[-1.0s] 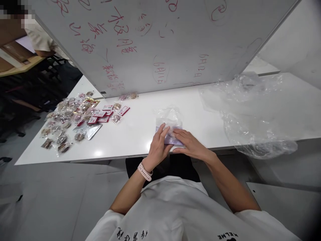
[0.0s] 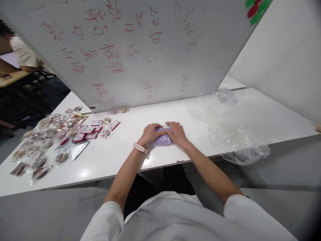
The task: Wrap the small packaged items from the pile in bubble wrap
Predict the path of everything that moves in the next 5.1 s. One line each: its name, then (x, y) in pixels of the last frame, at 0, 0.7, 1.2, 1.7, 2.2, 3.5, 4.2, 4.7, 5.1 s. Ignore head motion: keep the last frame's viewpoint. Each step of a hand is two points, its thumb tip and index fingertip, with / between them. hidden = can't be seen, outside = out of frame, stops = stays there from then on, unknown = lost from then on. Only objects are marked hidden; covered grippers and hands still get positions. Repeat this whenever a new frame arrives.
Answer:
purple flat packet: (163, 137) (252, 66) (236, 79) (227, 87) (227, 87) (227, 87) hidden hidden hidden
clear plastic wrap sheet: (163, 137) (251, 66) (236, 80) (227, 87) (227, 87) (227, 87) hidden hidden hidden
clear plastic wrap sheet: (226, 102) (226, 102) (226, 102) (226, 102) (233, 57) (166, 140) (146, 144) (150, 143) (150, 143)
small clear snack packets: (106, 127) (106, 127) (106, 127) (106, 127) (106, 127) (106, 127) (106, 127) (107, 125) (108, 120)
left hand: (166, 132)/(163, 128) (163, 126)/(163, 123) (163, 128)/(165, 127) (163, 127)/(165, 127) (161, 121)/(163, 124) (130, 144)/(132, 141) (111, 130)/(110, 128) (111, 138)/(113, 131) (109, 121)/(108, 118)
right hand: (166, 130)/(166, 124) (255, 79)/(256, 74) unknown

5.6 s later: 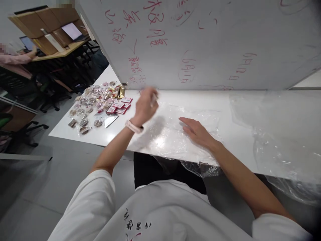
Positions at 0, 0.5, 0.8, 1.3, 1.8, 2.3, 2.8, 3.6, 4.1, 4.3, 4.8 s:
clear plastic wrap sheet: (178, 134) (178, 134) (176, 134) (176, 134) (172, 129) (176, 137) (179, 139) (180, 130) (188, 133) (189, 130) (168, 131)
small clear snack packets: (153, 98) (172, 143) (172, 143) (172, 143) (168, 140) (171, 141) (165, 145) (162, 127) (169, 130) (172, 131) (167, 134)
left hand: (155, 105)/(157, 98) (170, 159)/(167, 132) (149, 157)/(151, 151) (147, 143)/(147, 149) (165, 146)/(166, 137) (165, 135)/(163, 132) (157, 151)/(154, 140) (144, 135)/(151, 134) (170, 134)/(172, 123) (170, 135)/(173, 125) (170, 141)/(162, 124)
right hand: (183, 129)/(178, 120) (205, 128)/(201, 121) (215, 173)/(207, 176) (191, 133)/(183, 134) (174, 144)/(169, 134) (186, 136)/(182, 132) (176, 151)/(173, 142) (171, 134)/(166, 126) (189, 149)/(185, 142) (201, 151)/(201, 140) (168, 146)/(165, 130)

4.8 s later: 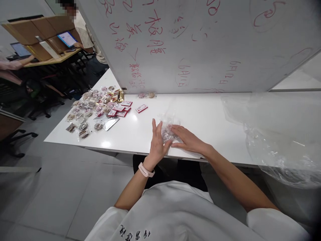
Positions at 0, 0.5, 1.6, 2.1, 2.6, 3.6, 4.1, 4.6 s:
clear plastic wrap sheet: (170, 130) (173, 131) outside (286, 85) hidden hidden hidden hidden
small clear snack packets: (169, 133) (173, 133) (319, 74) (286, 85) hidden hidden hidden hidden
clear plastic wrap sheet: hidden hidden (254, 105) (254, 105) (213, 118) (165, 129) (159, 126) (159, 126)
red and white small boxes: (141, 108) (141, 108) (141, 108) (141, 108) (141, 108) (141, 108) (138, 104) (122, 108)
large pile of clear plastic sheets: (276, 141) (276, 141) (276, 141) (276, 141) (244, 140) (236, 125) (241, 128) (241, 128)
left hand: (172, 139)/(164, 123) (171, 132)/(167, 130) (193, 118)/(194, 117) (192, 117)/(194, 117) (188, 109)/(186, 106) (137, 117)/(138, 111) (136, 107)/(137, 98) (122, 111)/(122, 108)
right hand: (171, 144)/(166, 129) (176, 131)/(179, 135) (320, 78)/outside (285, 82)/(302, 81) (220, 120)/(225, 113) (213, 136)/(209, 130) (166, 138)/(162, 132) (167, 138)/(162, 132)

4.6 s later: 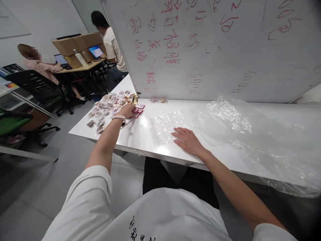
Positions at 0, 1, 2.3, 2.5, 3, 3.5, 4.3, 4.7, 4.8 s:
clear plastic wrap sheet: (168, 129) (168, 129) (181, 131) (181, 132) (180, 129) (182, 138) (180, 138) stops
red and white small boxes: (135, 110) (156, 130) (177, 133) (171, 136) (175, 132) (173, 141) (177, 141) stops
left hand: (135, 113)/(136, 110) (151, 130)/(157, 129) (180, 136)/(176, 133) (174, 138)/(170, 133) (175, 140)/(173, 127) (159, 155)/(163, 147) (165, 154)/(168, 145) (174, 154)/(175, 155) (175, 152)/(176, 153)
right hand: (175, 141)/(171, 135) (185, 134)/(181, 132) (203, 142)/(201, 136) (208, 142)/(206, 137) (186, 139)/(183, 132) (191, 156)/(186, 150) (181, 145)/(177, 138) stops

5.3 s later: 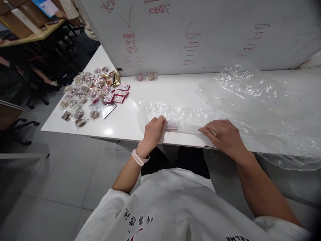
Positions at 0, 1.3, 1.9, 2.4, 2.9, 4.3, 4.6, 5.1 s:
red and white small boxes: (171, 125) (170, 129) (173, 131) (172, 121) (173, 117) (165, 117) stops
left hand: (165, 122)/(165, 124) (143, 128)/(142, 135) (170, 136)/(174, 127) (169, 121)/(169, 120) (168, 112)/(166, 116) (131, 112)/(128, 111) (148, 125)/(151, 122) (155, 110)/(151, 112)
right hand: (201, 129)/(205, 135) (170, 132)/(169, 127) (175, 134)/(169, 126) (192, 122)/(198, 125) (180, 118)/(178, 111) (170, 129)/(164, 119) stops

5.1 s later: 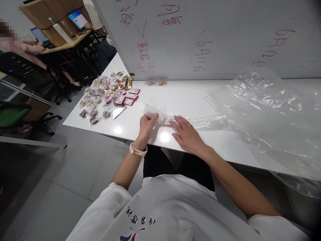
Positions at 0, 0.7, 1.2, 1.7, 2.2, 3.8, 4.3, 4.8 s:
clear plastic wrap sheet: (183, 120) (193, 122) (189, 120) (174, 120) (178, 123) hidden hidden outside
red and white small boxes: (171, 120) (177, 122) (181, 123) (173, 122) (178, 123) hidden hidden outside
left hand: (161, 114)/(157, 116) (183, 130)/(184, 117) (182, 135)/(186, 125) (172, 130)/(171, 118) (167, 126)/(177, 119) (211, 110)/(213, 112) stops
right hand: (175, 133)/(170, 122) (184, 137)/(178, 133) (190, 134)/(191, 123) (175, 134)/(173, 122) (183, 129)/(175, 121) unknown

